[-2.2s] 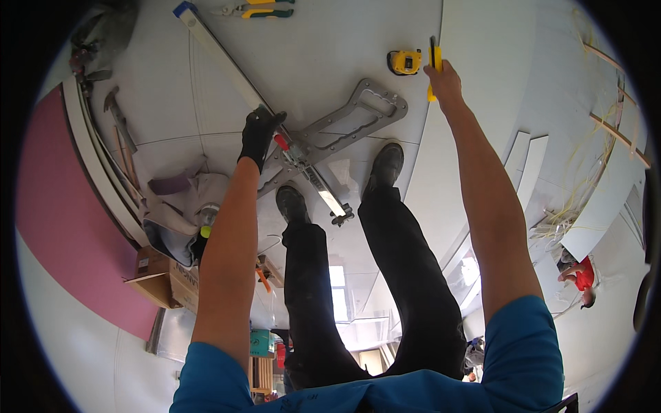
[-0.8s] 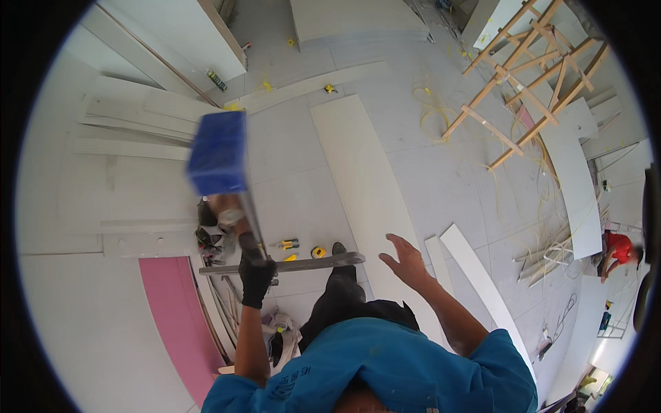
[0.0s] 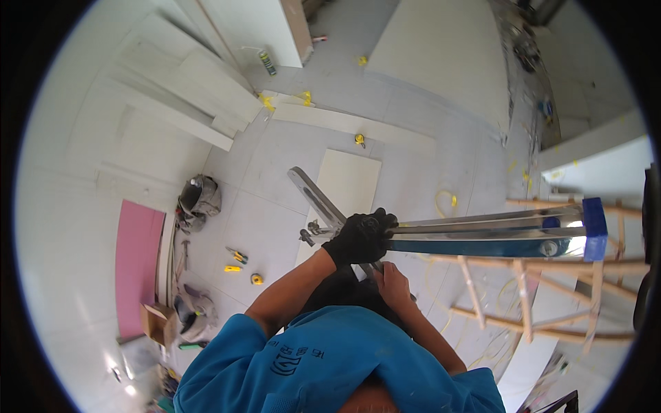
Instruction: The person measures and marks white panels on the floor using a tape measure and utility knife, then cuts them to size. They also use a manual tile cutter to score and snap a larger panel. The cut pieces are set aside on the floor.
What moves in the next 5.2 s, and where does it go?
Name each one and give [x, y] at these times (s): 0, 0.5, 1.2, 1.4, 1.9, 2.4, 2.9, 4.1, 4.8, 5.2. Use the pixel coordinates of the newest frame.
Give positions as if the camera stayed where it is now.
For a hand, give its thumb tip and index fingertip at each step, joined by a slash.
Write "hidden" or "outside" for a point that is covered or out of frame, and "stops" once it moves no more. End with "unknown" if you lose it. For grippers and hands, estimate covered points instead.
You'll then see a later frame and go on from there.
metal T-shaped manual tile cutter: [356, 235] [372, 124] [345, 107] [334, 106] [346, 127] [335, 105] [332, 112] stops
large long white panel: [346, 196] [346, 196] [346, 196] [346, 196] [346, 196] [346, 196] [321, 272] [316, 267] [299, 256] [319, 277]
left hand: [380, 238]/[387, 225] [405, 133]/[398, 121] [442, 198]/[439, 200] [408, 213]/[405, 216] [375, 241]/[373, 244] [366, 237]/[363, 239] [359, 250]/[363, 250] [350, 252]/[354, 249] [316, 262]/[323, 264] [319, 243]/[312, 248]
right hand: [373, 271]/[383, 269] [416, 171]/[414, 167] [364, 105]/[372, 110] [350, 104]/[355, 109] [343, 115]/[346, 120] [341, 112]/[344, 117] [322, 156]/[314, 153] [309, 179]/[307, 172] [315, 183]/[311, 179] [329, 187]/[328, 184]

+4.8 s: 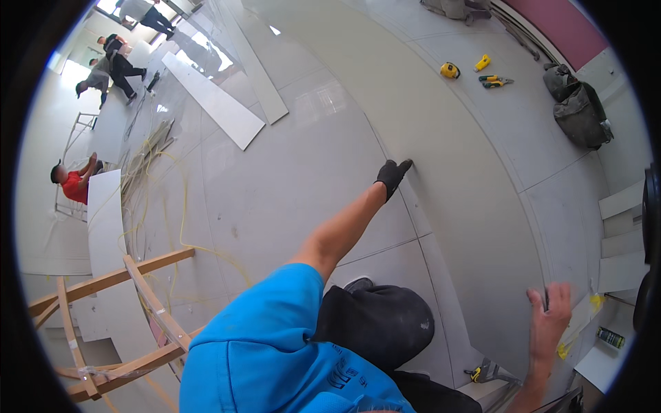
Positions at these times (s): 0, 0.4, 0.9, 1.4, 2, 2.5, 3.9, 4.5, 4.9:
large long white panel: [434, 155] [404, 147] [464, 239] [462, 228] [497, 248] [459, 212] [400, 172] [409, 140] [400, 154]
left hand: [410, 163]/[396, 169] [444, 190]/[451, 168] [390, 194]/[408, 189] [370, 209]/[386, 210] [363, 211]/[375, 209] [367, 229]/[373, 227] [377, 235]/[379, 233] [407, 171]/[410, 174] [412, 129]/[420, 131]
right hand: [534, 297]/[547, 300] [503, 312]/[513, 317] [472, 344]/[476, 346] [461, 349]/[463, 352] [460, 345]/[461, 342] [473, 359]/[492, 346] [474, 355]/[479, 351] [523, 370]/[512, 373] [519, 361]/[507, 367]

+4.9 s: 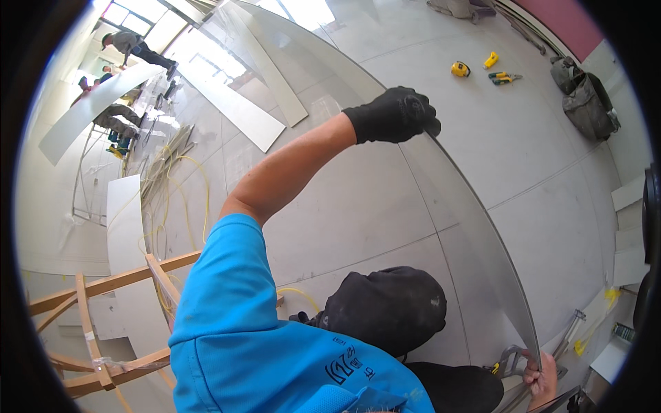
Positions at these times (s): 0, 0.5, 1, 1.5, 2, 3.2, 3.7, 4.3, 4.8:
metal T-shaped manual tile cutter: [547, 363] [547, 363] [537, 355] [537, 368] [552, 387] [565, 353] [568, 351] [572, 349] [561, 367]
large long white panel: [413, 150] [483, 219] [461, 195] [461, 184] [474, 192] [435, 125] [418, 117] [426, 124] [465, 161]
left hand: [422, 125]/[430, 128] [477, 192]/[484, 185] [459, 169]/[466, 163] [466, 178]/[467, 167] [477, 169]/[477, 158] [498, 191]/[500, 175] [502, 197]/[506, 181] [501, 200]/[504, 181] [533, 267]/[536, 251]
right hand: [540, 347]/[528, 354] [542, 354]/[532, 353] [521, 353]/[513, 356] [525, 362]/[517, 363] [534, 382]/[526, 383] [563, 383]/[571, 378] unknown

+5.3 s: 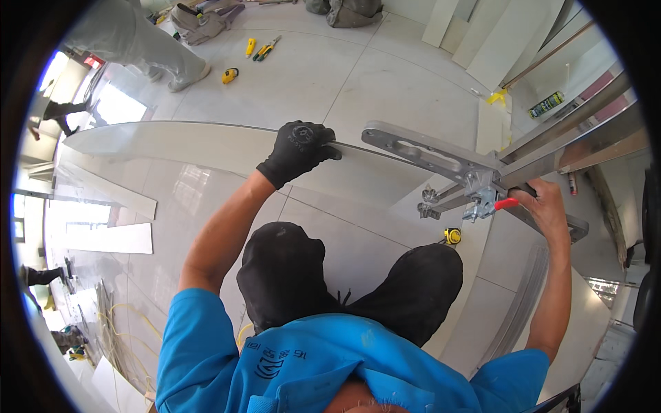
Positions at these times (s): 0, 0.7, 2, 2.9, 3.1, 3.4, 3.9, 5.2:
metal T-shaped manual tile cutter: [487, 184] [483, 181] [480, 177] [474, 179] [473, 179] [471, 179] [483, 197] [490, 213]
large long white panel: [243, 150] [241, 145] [271, 150] [268, 148] [263, 144] [269, 146] [267, 148] [221, 143]
left hand: [340, 157]/[328, 143] [339, 153]/[327, 141] [350, 157]/[339, 144] [349, 158]/[335, 147] [354, 158]/[354, 127] [349, 153]/[350, 134] [335, 158]/[345, 130] [292, 157]/[287, 143]
right hand: [512, 192]/[519, 186] [506, 186]/[512, 179] [505, 186]/[515, 174] [499, 189]/[517, 186] [502, 190]/[520, 187] [499, 190]/[515, 184] [510, 205]/[515, 185] [515, 222]/[521, 209]

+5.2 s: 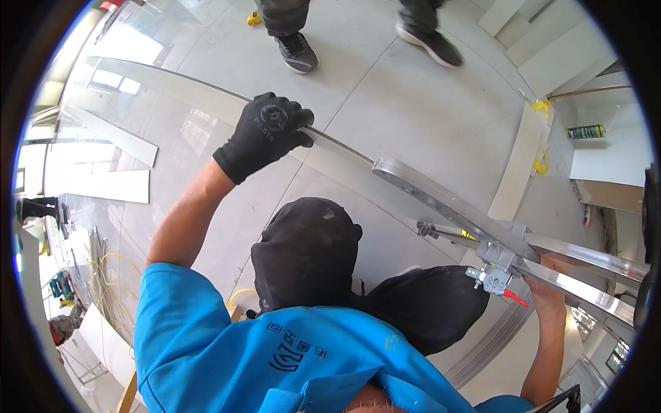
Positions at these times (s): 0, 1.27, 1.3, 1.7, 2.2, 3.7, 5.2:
metal T-shaped manual tile cutter: [503, 253] [498, 247] [497, 243] [491, 242] [460, 221] [455, 214] [453, 223]
large long white panel: [222, 112] [217, 106] [213, 107] [237, 106] [251, 121] [199, 137] [215, 96]
left hand: [307, 139]/[304, 121] [308, 137]/[301, 121] [307, 137]/[300, 121] [309, 142]/[310, 117] [337, 163]/[345, 141] [297, 111]/[290, 85] [164, 71]/[167, 69]
right hand: [523, 272]/[534, 263] [522, 271]/[532, 256] [522, 271]/[532, 256] [519, 264]/[532, 259] [481, 250]/[508, 241] [546, 289]/[539, 274] [492, 266]/[504, 245]

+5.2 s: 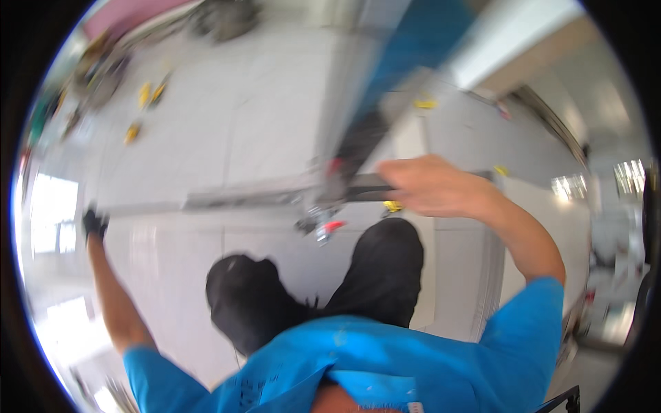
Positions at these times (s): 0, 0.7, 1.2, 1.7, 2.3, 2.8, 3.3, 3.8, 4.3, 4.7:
metal T-shaped manual tile cutter: [328, 191] [338, 196] [351, 194] [346, 195] [323, 195] [327, 199] [329, 183] [343, 185] [392, 179] [474, 145]
large long white panel: [139, 212] [158, 204] [161, 211] [158, 213] [144, 218] [145, 220] [145, 217] [147, 225] [162, 215] [164, 218]
left hand: [91, 207]/[93, 205] [103, 191]/[103, 196] [97, 194]/[103, 201] [112, 205]/[103, 204] [212, 232]/[203, 168] [217, 213]/[210, 202] [215, 203]/[206, 187] [232, 199]/[222, 187] [221, 201]/[214, 184] [212, 209]/[206, 200]
right hand: [392, 199]/[391, 175] [376, 202]/[391, 186] [389, 195]/[380, 175] [384, 197]/[377, 178] [359, 206]/[380, 185] [419, 213]/[417, 184] [469, 187]/[463, 170] [462, 191]/[460, 170] [422, 189]/[431, 178] [493, 168]/[498, 173]

